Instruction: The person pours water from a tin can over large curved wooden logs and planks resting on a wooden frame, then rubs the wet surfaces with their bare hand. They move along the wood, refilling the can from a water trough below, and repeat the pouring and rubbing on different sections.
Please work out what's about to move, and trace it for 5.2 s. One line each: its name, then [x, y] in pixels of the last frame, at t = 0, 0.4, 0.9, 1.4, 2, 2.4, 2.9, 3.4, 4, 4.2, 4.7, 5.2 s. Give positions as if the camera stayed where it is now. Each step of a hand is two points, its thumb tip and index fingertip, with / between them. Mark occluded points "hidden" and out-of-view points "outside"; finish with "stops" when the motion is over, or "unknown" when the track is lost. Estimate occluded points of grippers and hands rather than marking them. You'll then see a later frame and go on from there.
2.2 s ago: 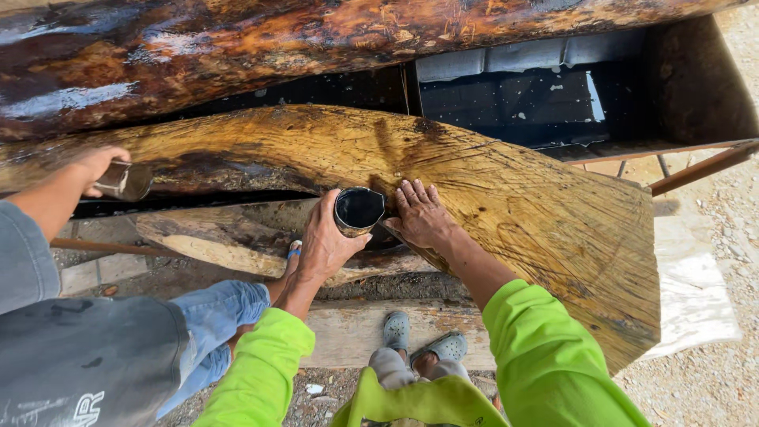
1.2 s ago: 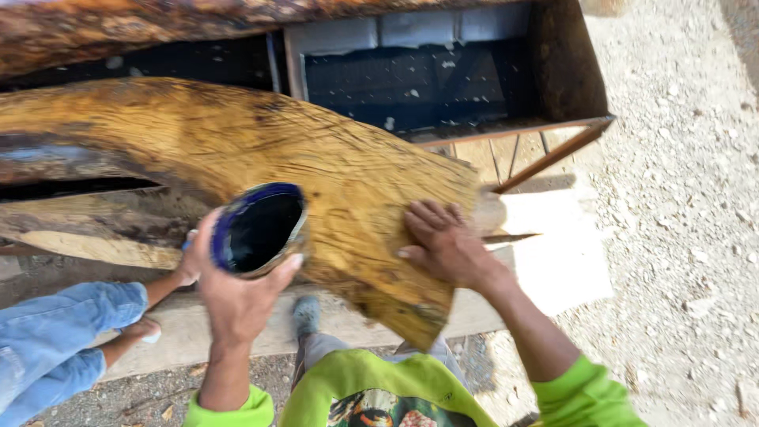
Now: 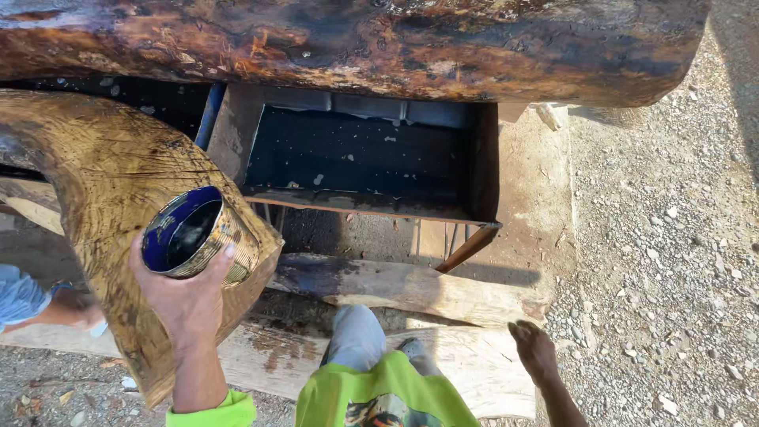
tin can with blue interior: [199, 236] [319, 170] [366, 96] [476, 32] [532, 18] [505, 26] [512, 27] [576, 19] [587, 16] [600, 16] [581, 7] [658, 10]
left hand: [232, 251]/[151, 231] [344, 187]/[289, 153] [386, 113]/[344, 78] [493, 51]/[457, 11] [546, 39]/outside [523, 41]/[478, 3] [523, 49]/outside [589, 36]/outside [601, 35]/outside [610, 39]/outside [599, 24]/outside [671, 27]/outside
right hand: [507, 322]/[514, 323] [547, 353]/[545, 364] [535, 239]/[538, 243] [545, 62]/[567, 25] [523, 58]/[540, 14] [523, 50]/[540, 13] [505, 58]/[518, 16] [568, 50]/[592, 14] [571, 65]/[596, 19] [571, 60]/[606, 17] [583, 63]/[621, 28] [623, 53]/[665, 22]

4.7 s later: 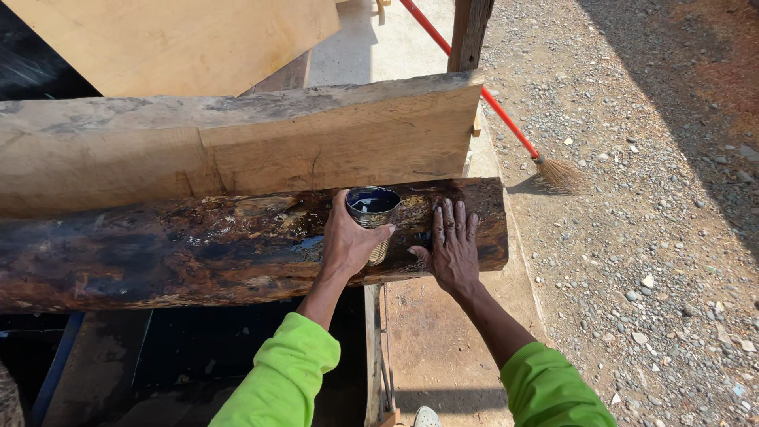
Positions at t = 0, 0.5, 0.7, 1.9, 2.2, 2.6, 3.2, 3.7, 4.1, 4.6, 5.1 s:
tin can with blue interior: [372, 215] [450, 205] [463, 202] [252, 265] [263, 249] [249, 264] [239, 220] [203, 237] [206, 259] [204, 294] [165, 346]
left hand: [393, 230]/[349, 190] [465, 223]/[430, 179] [478, 217]/[440, 175] [270, 280]/[226, 249] [282, 270]/[234, 232] [266, 276]/[229, 247] [255, 245]/[214, 203] [219, 255]/[178, 218] [223, 280]/[186, 240] [219, 306]/[181, 281] [188, 350]/[137, 343]
right hand: [411, 246]/[442, 204] [455, 222]/[492, 181] [464, 225]/[490, 192] [318, 262]/[327, 213] [325, 264]/[314, 213] [323, 266]/[305, 213] [290, 271]/[289, 198] [299, 269]/[288, 206] [292, 270]/[287, 205] stops

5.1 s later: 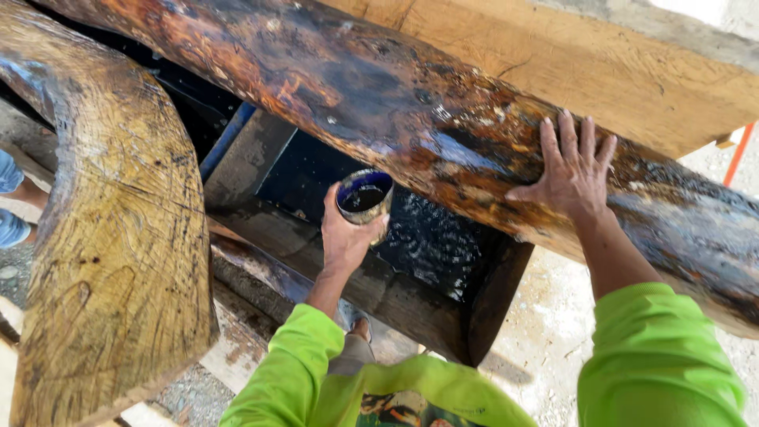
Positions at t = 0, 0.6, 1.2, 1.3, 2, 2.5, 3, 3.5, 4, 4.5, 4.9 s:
tin can with blue interior: [365, 202] [337, 116] [414, 78] [422, 79] [383, 62] [381, 47] [335, 49] [360, 48] [308, 27] [276, 12] [241, 11]
left hand: [386, 219]/[340, 183] [349, 143]/[312, 93] [418, 113]/[396, 46] [426, 114]/[404, 41] [391, 96]/[363, 27] [388, 81]/[359, 12] [350, 78]/[316, 19] [369, 81]/[341, 17] [319, 58]/outside [290, 41]/outside [263, 32]/outside
right hand: [507, 198]/[549, 121] [470, 154]/[517, 95] [449, 126]/[488, 85] [448, 126]/[486, 85] [393, 103]/[430, 52] [390, 103]/[415, 60] [389, 106]/[409, 62] stops

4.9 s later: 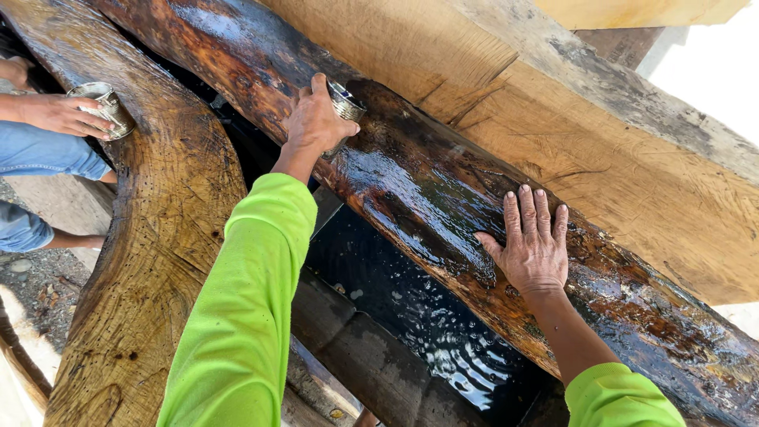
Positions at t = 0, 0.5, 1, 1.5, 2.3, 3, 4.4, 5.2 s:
tin can with blue interior: [343, 107] [366, 146] [396, 190] [353, 151] [378, 155] [385, 136] [314, 177] [399, 230]
left hand: [361, 130]/[321, 69] [375, 173]/[343, 107] [400, 222]/[381, 155] [366, 178]/[329, 124] [384, 188]/[360, 125] [389, 168]/[370, 103] [327, 204]/[294, 155] [399, 260]/[396, 198]
right hand: [478, 236]/[511, 193] [477, 235]/[511, 191] [477, 235]/[510, 192] [478, 235]/[511, 191] [479, 235]/[512, 193] [481, 237]/[514, 195] [478, 236]/[512, 194] [473, 238]/[496, 197]

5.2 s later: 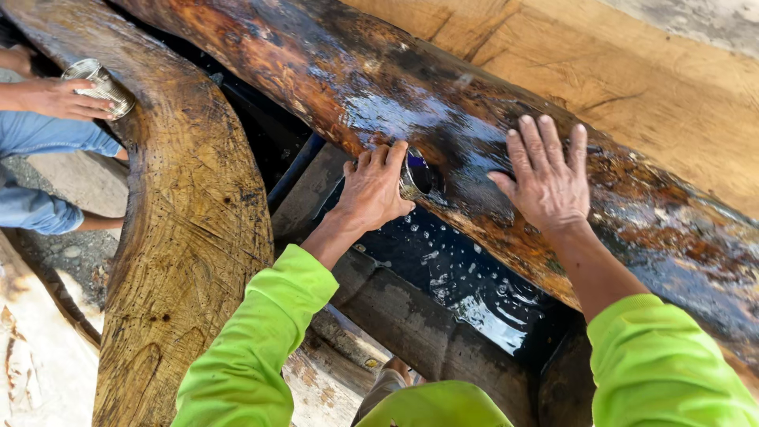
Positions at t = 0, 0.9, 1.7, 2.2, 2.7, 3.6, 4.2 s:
tin can with blue interior: [409, 176] [402, 180] [400, 177] [393, 171] [416, 182] [503, 239] [585, 258]
left hand: [412, 207]/[403, 141] [402, 211]/[393, 151] [399, 209]/[392, 146] [392, 201]/[384, 135] [410, 212]/[413, 146] [491, 252]/[534, 205] [579, 262]/[637, 240]
right hand: [489, 176]/[512, 128] [423, 227]/[427, 180] [427, 231]/[420, 190] [411, 217]/[417, 176] [426, 225]/[434, 178] [509, 259]/[522, 216] [593, 279]/[623, 233]

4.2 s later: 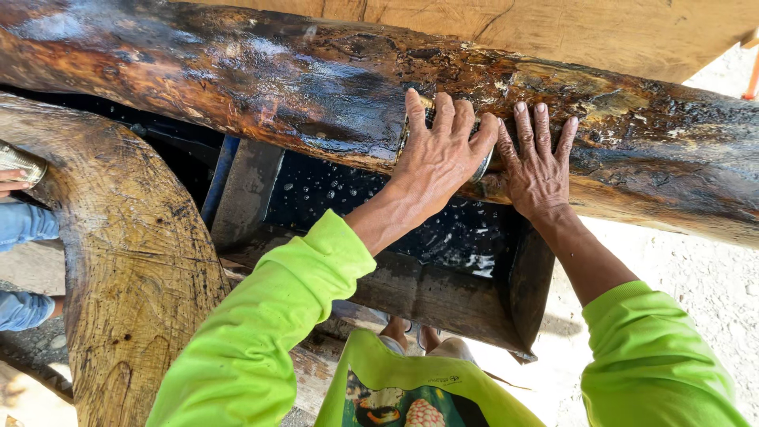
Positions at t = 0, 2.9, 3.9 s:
tin can with blue interior: [457, 145] [392, 213] [364, 199]
left hand: [457, 152]/[483, 111] [386, 203]/[382, 213] [367, 217]/[354, 212]

